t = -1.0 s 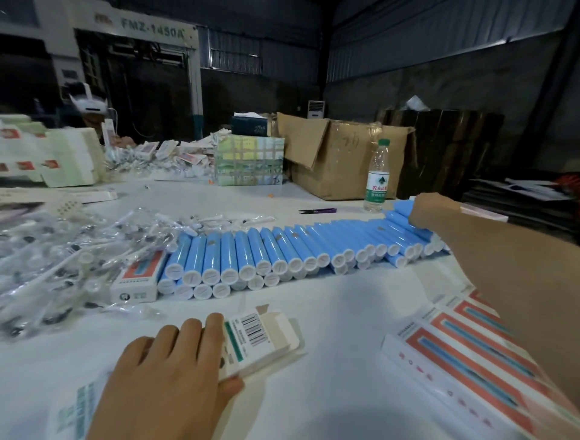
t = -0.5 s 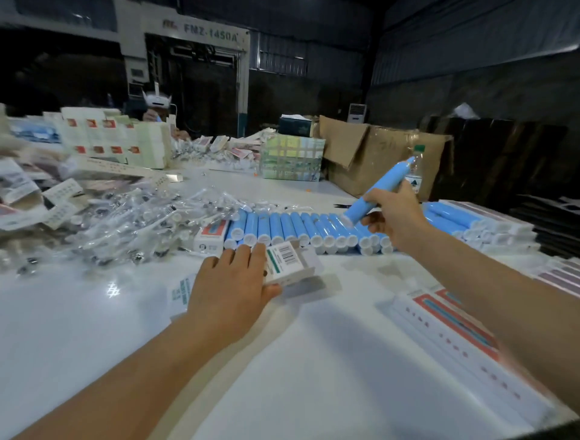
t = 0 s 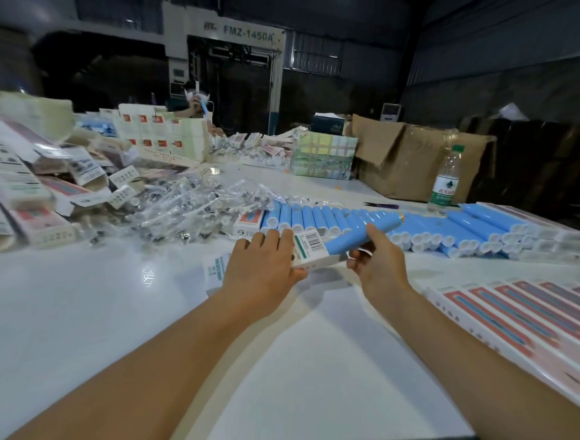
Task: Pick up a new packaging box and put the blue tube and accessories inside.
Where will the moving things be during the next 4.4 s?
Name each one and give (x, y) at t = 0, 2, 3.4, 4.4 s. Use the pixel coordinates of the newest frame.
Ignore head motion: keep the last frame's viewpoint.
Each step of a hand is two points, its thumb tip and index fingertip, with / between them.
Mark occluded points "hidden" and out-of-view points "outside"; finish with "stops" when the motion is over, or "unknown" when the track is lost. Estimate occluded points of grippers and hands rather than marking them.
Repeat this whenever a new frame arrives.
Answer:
white and red packaging box: (270, 260) (268, 265) (276, 252) (281, 269)
left hand: (307, 259)/(288, 218) (291, 259)/(288, 221) (313, 247)/(289, 207) (324, 267)/(305, 222)
right hand: (361, 228)/(357, 232) (260, 135)/(252, 133) (344, 237)/(337, 226) (341, 245)/(330, 240)

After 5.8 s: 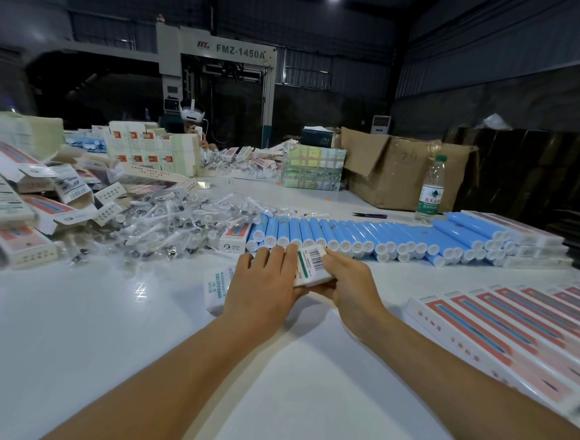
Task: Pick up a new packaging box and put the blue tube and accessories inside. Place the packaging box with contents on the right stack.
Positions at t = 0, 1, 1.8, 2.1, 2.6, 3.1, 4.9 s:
white and red packaging box: (270, 278) (269, 283) (262, 284) (263, 286) (278, 267) (334, 301) hidden
left hand: (309, 278)/(291, 232) (298, 299)/(281, 257) (304, 287)/(284, 241) (311, 283)/(292, 240) (270, 227)/(292, 237) (254, 240)/(268, 254) unknown
right hand: (323, 256)/(311, 251) (326, 259)/(308, 258) (317, 260)/(317, 259) (320, 258)/(314, 259) (270, 268)/(276, 223) (311, 301)/(310, 252) unknown

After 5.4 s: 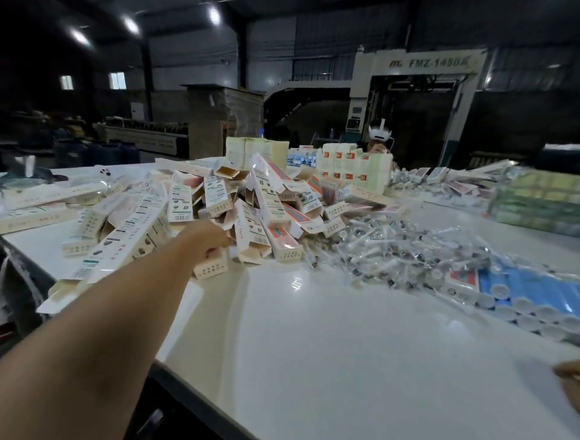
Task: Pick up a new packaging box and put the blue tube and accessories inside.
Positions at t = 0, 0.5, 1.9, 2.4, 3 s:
white and red packaging box: hidden (412, 266) (525, 371) (542, 383) (537, 381)

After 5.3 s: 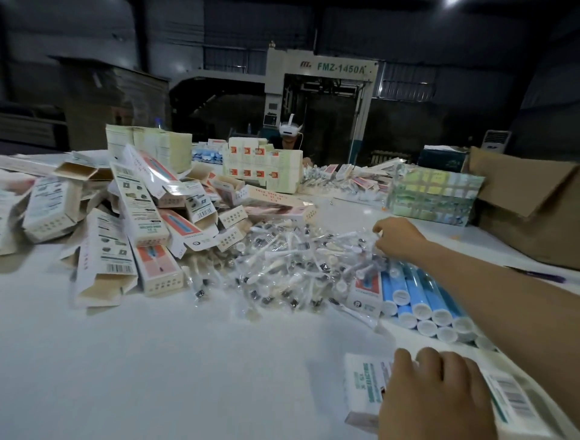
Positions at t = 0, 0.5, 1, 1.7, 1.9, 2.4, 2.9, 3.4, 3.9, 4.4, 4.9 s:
white and red packaging box: hidden (436, 391) (483, 439) (471, 403) (464, 404) (463, 418) (471, 430) outside outside (487, 429) (480, 423)
wrapped white brush head: hidden (541, 251) outside hidden hidden hidden hidden hidden hidden hidden hidden

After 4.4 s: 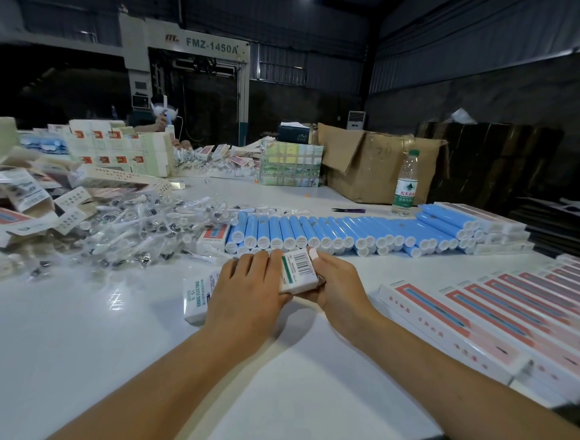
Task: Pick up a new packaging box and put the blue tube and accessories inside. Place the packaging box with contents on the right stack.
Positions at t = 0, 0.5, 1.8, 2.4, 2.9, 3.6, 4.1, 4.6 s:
white and red packaging box: (252, 285) (250, 283) (235, 289) (253, 267) (267, 277) (466, 326) (441, 308) (441, 308)
left hand: (279, 309)/(266, 263) (288, 284)/(272, 241) (285, 280)/(265, 237) (237, 224)/(260, 230) (224, 237)/(247, 249) (269, 261)/(279, 269) (287, 284)/(285, 307) unknown
right hand: (309, 264)/(294, 255) (306, 263)/(305, 242) (306, 266)/(307, 278) (282, 257)/(281, 236) (259, 282)/(266, 237) (441, 314)/(440, 287) (289, 289)/(292, 301) unknown

